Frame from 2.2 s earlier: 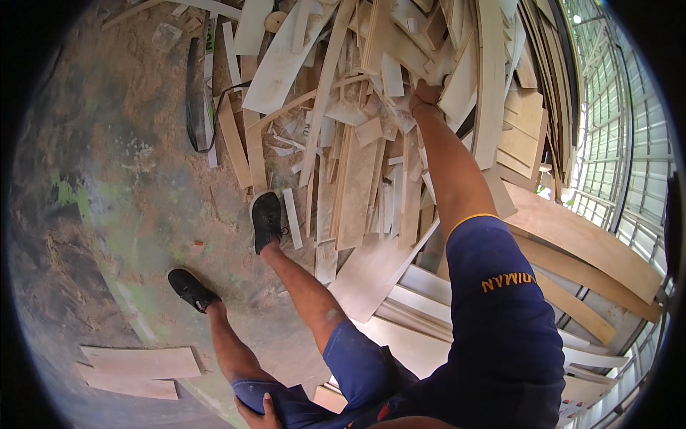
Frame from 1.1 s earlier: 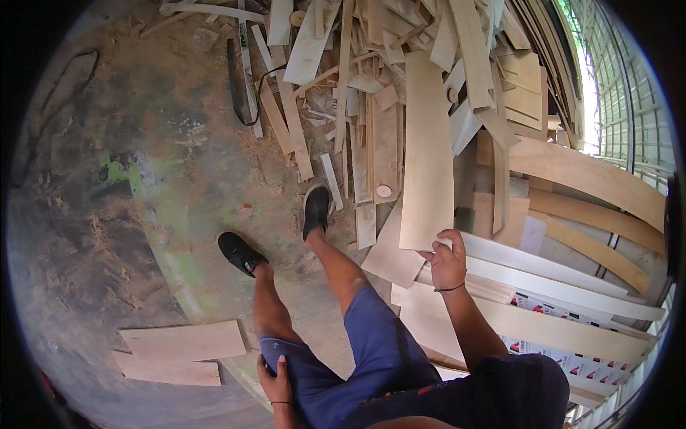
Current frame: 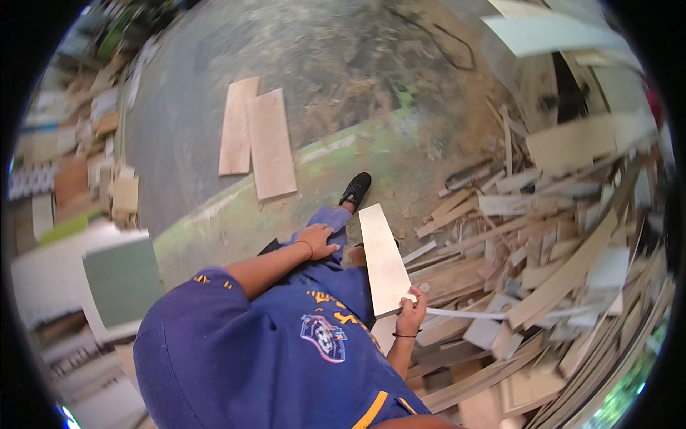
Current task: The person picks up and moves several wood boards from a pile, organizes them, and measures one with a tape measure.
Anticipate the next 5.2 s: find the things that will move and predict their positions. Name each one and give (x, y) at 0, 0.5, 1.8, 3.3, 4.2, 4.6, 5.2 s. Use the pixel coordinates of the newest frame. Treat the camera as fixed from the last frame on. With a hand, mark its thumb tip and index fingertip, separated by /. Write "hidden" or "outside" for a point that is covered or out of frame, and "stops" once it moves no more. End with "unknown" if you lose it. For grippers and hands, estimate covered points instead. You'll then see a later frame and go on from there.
plywood plank with one white face: (384, 257) (373, 215) (306, 40) outside outside outside outside
left hand: (337, 247)/(331, 230) (360, 215)/(356, 226) (307, 62)/(318, 64) outside outside outside outside
right hand: (404, 300)/(411, 288) (389, 232)/(388, 214) (334, 7)/(336, 9) outside unknown

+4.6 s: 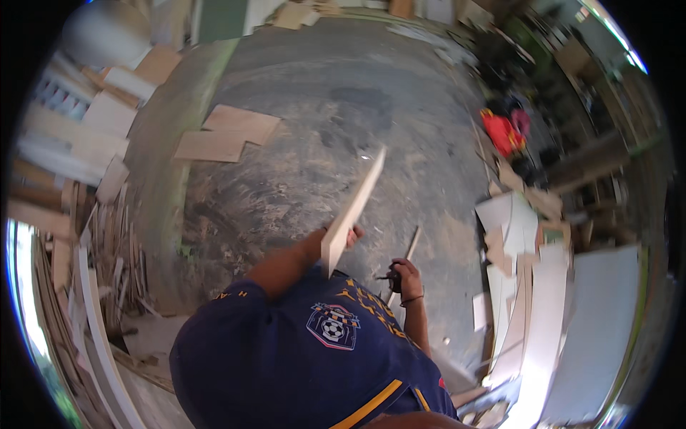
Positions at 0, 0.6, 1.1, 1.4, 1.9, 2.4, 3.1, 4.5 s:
plywood plank with one white face: (355, 209) (260, 182) (216, 156) (200, 153) (155, 162) (132, 166) (83, 175) (60, 210)
black tape measure: (396, 280) (283, 200) (237, 162) (213, 152) (165, 159) (154, 143) (89, 140) (69, 187)
left hand: (350, 217)/(355, 228) (261, 185)/(270, 195) (212, 155)/(223, 155) (197, 155)/(207, 157) (157, 169)/(163, 169) (135, 172)/(137, 167) (89, 181)/(89, 191) (69, 199)/(73, 202)
right hand: (398, 267)/(396, 262) (281, 189)/(278, 199) (237, 162)/(237, 171) (213, 154)/(215, 158) (174, 150)/(179, 152) (155, 148)/(159, 152) (89, 141)/(91, 145) (68, 194)/(71, 193)

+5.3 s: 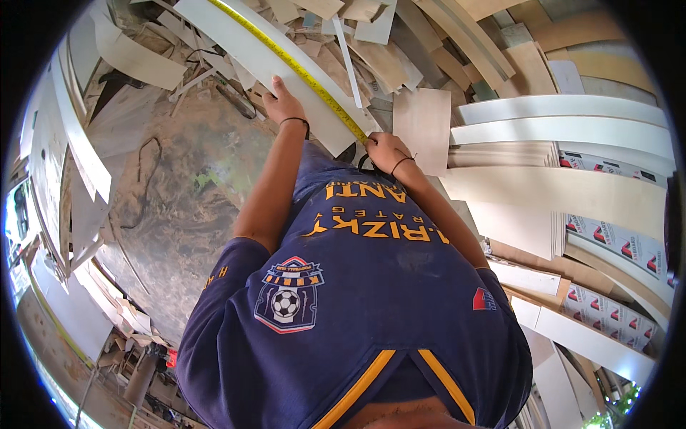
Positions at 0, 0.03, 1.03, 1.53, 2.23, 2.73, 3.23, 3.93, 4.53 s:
plywood plank with one white face: (281, 66) (281, 66) (330, 111) (309, 126) (260, 115) (242, 115) (230, 92) (235, 65) (214, 63)
black tape measure: (375, 159) (377, 159) (409, 158) (350, 139) (254, 117) (226, 109) hidden hidden outside
left hand: (276, 77)/(283, 91) (277, 77)/(284, 91) (315, 116)/(314, 130) (291, 133)/(295, 141) (251, 112)/(258, 111) (221, 115)/(233, 112) (100, 62)/(101, 66) (94, 66)/(91, 74) (93, 68)/(90, 75)
right hand: (369, 141)/(371, 144) (370, 141)/(371, 144) (401, 145)/(402, 152) (381, 154)/(381, 154) (243, 88)/(245, 111) (209, 98)/(224, 102) (202, 71)/(219, 70) (210, 37)/(223, 34) outside

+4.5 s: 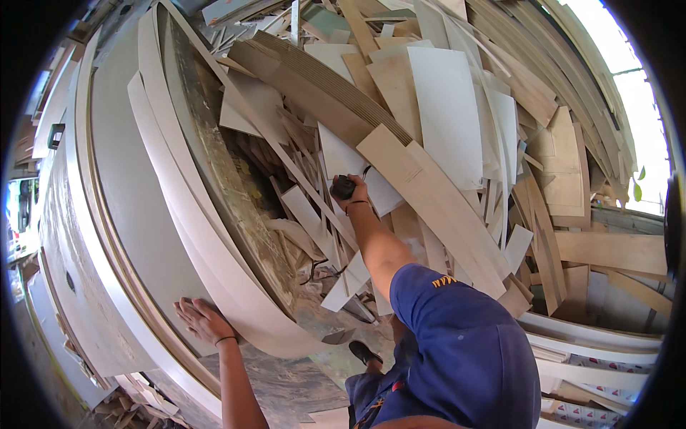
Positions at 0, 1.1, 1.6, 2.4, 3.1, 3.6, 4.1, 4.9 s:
black tape measure: (343, 188) (405, 190) (460, 184) (387, 222) (403, 180) (414, 245) (429, 247) (389, 254)
long white board with saw slits: hidden hidden hidden (523, 230) (523, 230) (523, 230) (494, 227) (439, 214)
white rectangular panel: (446, 116) (446, 116) (446, 116) (389, 116) stops
wide white panel: hidden (469, 136) (469, 136) (438, 120) (441, 126) (403, 150) stops
left hand: (194, 301)/(181, 299) (174, 299)/(168, 294) (177, 292)/(170, 287) (164, 301)/(156, 297) (177, 286)/(171, 283) (172, 291)/(167, 286) (165, 285)/(161, 281) (166, 285)/(160, 281)
right hand: (349, 176)/(346, 176) (409, 171)/(410, 177) (463, 172)/(461, 173) (382, 211)/(380, 208) (408, 168)/(408, 167) (425, 233)/(418, 235) (438, 238)/(431, 235) (400, 243)/(393, 243)

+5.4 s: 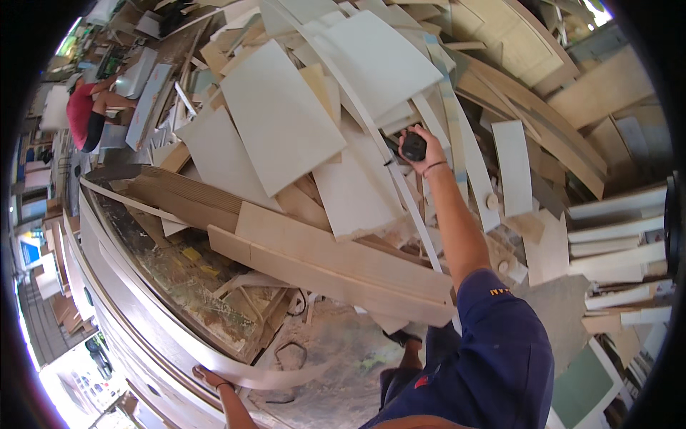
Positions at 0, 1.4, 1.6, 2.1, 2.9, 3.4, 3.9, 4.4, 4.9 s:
black tape measure: (413, 147) (349, 162) (360, 149) (395, 167) (404, 225) (399, 284) (414, 209) (469, 215) (498, 253)
long white board with saw slits: (356, 188) (356, 188) (356, 188) (356, 188) (356, 188) (356, 188) (356, 188) (396, 193) (416, 229)
square plywood panel with one white face: (377, 62) (259, 85) (319, 76) stops
tan board with red sticker: hidden (311, 76) (315, 76) (370, 58) stops
right hand: (416, 129)/(411, 130) (335, 151)/(332, 131) (352, 135)/(352, 124) (386, 150)/(383, 149) (395, 231)/(394, 218) (387, 287)/(379, 271) (399, 202)/(403, 204) (455, 211)/(461, 210) (482, 244)/(479, 238)

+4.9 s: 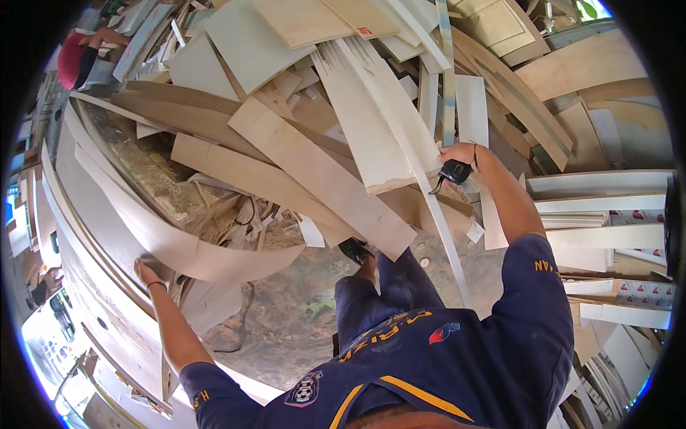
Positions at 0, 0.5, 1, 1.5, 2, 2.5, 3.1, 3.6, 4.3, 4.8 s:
black tape measure: (454, 172) (441, 214) (458, 273) (471, 317) (469, 323) (507, 304) (538, 269) (450, 263) (504, 237) (527, 227)
long white board with saw slits: (375, 118) (384, 145) (377, 167) (380, 200) (360, 192) (422, 193) (449, 175) (439, 176) (469, 163) (489, 164)
long thin white strip: (421, 177) (421, 177) (421, 177) (438, 224) (436, 227) (456, 205) (467, 157) (467, 157) hidden hidden
long brown grooved board: (198, 113) (198, 113) (198, 113) (198, 113) (198, 113) (198, 113) (354, 170) (338, 195) (297, 223) (310, 216)
long tan plywood sheet: (263, 182) (263, 182) (263, 182) (263, 182) (263, 182) (263, 182) (263, 182) (287, 179) (259, 169) (247, 145)
tan plywood plank: (322, 177) (322, 177) (322, 177) (322, 177) (322, 177) (322, 177) (322, 177) (346, 192) (298, 164) (284, 151)
left hand: (137, 259)/(139, 256) (290, 253)/(273, 240) (368, 205)/(367, 201) (361, 244)/(360, 238) (332, 243)/(330, 236) (412, 245)/(410, 239) (447, 225)/(443, 219) (376, 191)/(364, 186) (341, 248)/(331, 245) (339, 257)/(329, 258)
right hand: (439, 158)/(438, 157) (431, 204)/(425, 193) (439, 261)/(442, 258) (463, 314)/(464, 304) (461, 317)/(464, 309) (502, 295)/(501, 292) (536, 257)/(537, 248) (453, 253)/(447, 248) (507, 225)/(500, 227) (530, 216)/(524, 217)

